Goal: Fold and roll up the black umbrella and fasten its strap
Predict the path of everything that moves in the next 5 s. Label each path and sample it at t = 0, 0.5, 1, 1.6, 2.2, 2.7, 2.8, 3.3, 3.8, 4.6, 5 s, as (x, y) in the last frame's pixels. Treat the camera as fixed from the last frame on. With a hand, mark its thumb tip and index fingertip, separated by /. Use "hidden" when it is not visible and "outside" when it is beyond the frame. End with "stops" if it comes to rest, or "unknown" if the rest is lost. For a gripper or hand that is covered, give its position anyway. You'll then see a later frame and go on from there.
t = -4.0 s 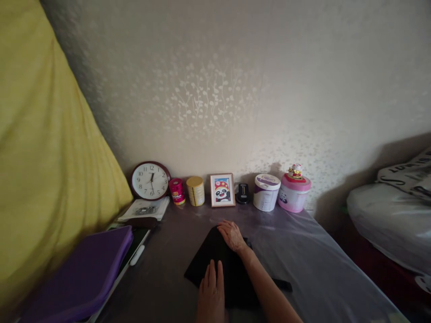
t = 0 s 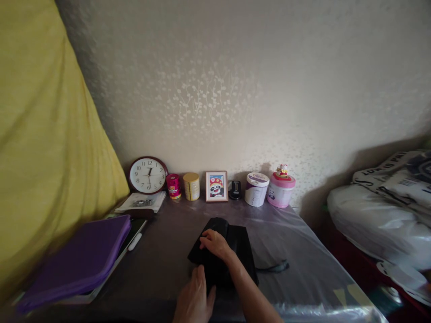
left hand: (210, 283)/(204, 266) (210, 287)/(215, 259) (207, 294)/(215, 257) (206, 296)/(215, 257) (207, 294)/(213, 255) (207, 295)/(212, 264) (206, 294)/(210, 267) (207, 286)/(210, 257) (205, 287)/(205, 260) stops
right hand: (203, 239)/(201, 237) (206, 244)/(200, 245) (210, 230)/(207, 234) (242, 222)/(242, 219) (241, 245)/(241, 244) (208, 233)/(208, 233) (207, 234)/(208, 233) (203, 236)/(202, 236) (206, 247)/(201, 247) (212, 219)/(209, 221) (225, 232)/(222, 227)

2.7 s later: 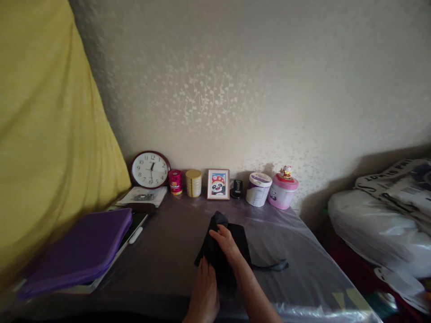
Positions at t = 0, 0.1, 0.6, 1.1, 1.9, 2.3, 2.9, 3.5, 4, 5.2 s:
left hand: (206, 292)/(211, 262) (205, 291)/(210, 265) (206, 283)/(210, 254) (204, 283)/(205, 257) (205, 284)/(204, 257) (204, 284)/(203, 257) (206, 282)/(204, 258) (206, 279)/(206, 261) (205, 278)/(201, 260) (204, 286)/(213, 254)
right hand: (209, 230)/(210, 231) (208, 232)/(209, 230) (204, 234)/(202, 233) (207, 245)/(202, 244) (213, 217)/(210, 219) (226, 231)/(223, 225) (240, 246)/(241, 241) (209, 230)/(212, 224) (204, 236)/(202, 233) (215, 217)/(211, 217)

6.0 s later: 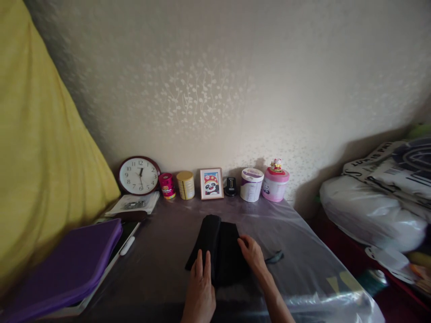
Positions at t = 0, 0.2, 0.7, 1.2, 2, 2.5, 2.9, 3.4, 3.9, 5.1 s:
left hand: (202, 285)/(208, 254) (202, 286)/(208, 254) (200, 290)/(208, 254) (201, 288)/(206, 262) (201, 284)/(202, 255) (201, 286)/(198, 260) (200, 286)/(197, 261) (200, 283)/(198, 261) stops
right hand: (240, 239)/(238, 238) (237, 241)/(236, 240) (219, 232)/(219, 227) (203, 235)/(205, 227) (199, 244)/(193, 242) (202, 237)/(198, 236) (207, 220)/(202, 220) (204, 245)/(199, 243) (240, 236)/(237, 235) (202, 237)/(205, 227)

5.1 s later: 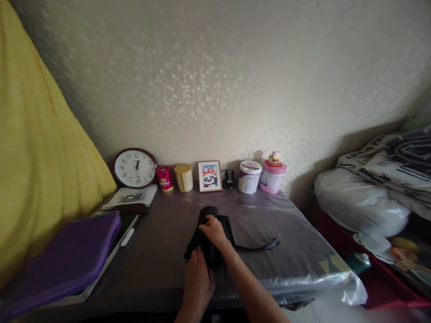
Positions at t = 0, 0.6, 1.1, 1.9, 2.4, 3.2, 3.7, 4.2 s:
left hand: (203, 269)/(201, 247) (208, 261)/(209, 250) (208, 261)/(206, 242) (205, 266)/(206, 240) (206, 265)/(205, 240) (210, 261)/(205, 244) (207, 260)/(205, 247) (206, 272)/(206, 249)
right hand: (202, 227)/(205, 218) (201, 230)/(195, 230) (204, 235)/(197, 235) (233, 214)/(230, 211) (227, 228)/(227, 225) (207, 225)/(208, 216) (220, 221)/(217, 217) (206, 222)/(211, 215)

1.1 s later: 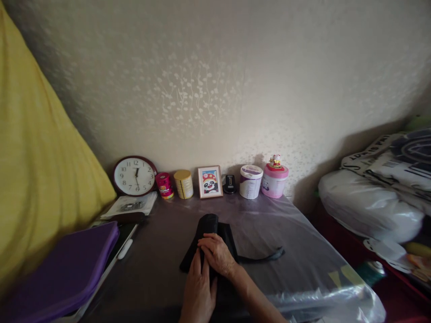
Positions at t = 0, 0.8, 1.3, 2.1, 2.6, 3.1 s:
left hand: (209, 275)/(207, 253) (206, 280)/(206, 251) (207, 280)/(205, 251) (211, 274)/(206, 256) (208, 274)/(206, 258) (207, 287)/(207, 261)
right hand: (204, 246)/(196, 246) (235, 222)/(232, 219) (229, 237)/(228, 234) (208, 235)/(209, 225) (222, 230)/(218, 226) (207, 231)/(212, 224)

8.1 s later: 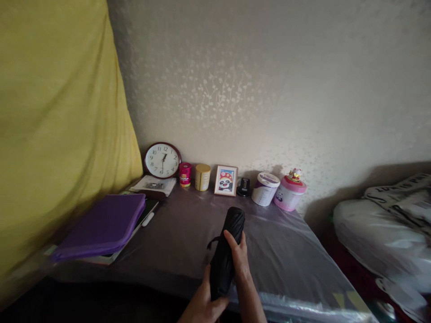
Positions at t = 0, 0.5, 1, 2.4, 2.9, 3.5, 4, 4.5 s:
black folding umbrella: (226, 251) (225, 250) (222, 252) (217, 251) (218, 254) stops
left hand: (227, 297)/(217, 264) (221, 300)/(211, 260) (223, 265)/(212, 251) (205, 270)/(212, 245) (204, 271)/(216, 251) (205, 274)/(211, 249) (205, 277)/(210, 251) (207, 280)/(212, 254)
right hand: (227, 231)/(232, 227) (224, 233)/(231, 227) (226, 232)/(227, 230) (226, 257)/(224, 256) (224, 247)/(222, 247) (228, 235)/(225, 238) (220, 241)/(214, 235) (215, 241)/(211, 241)

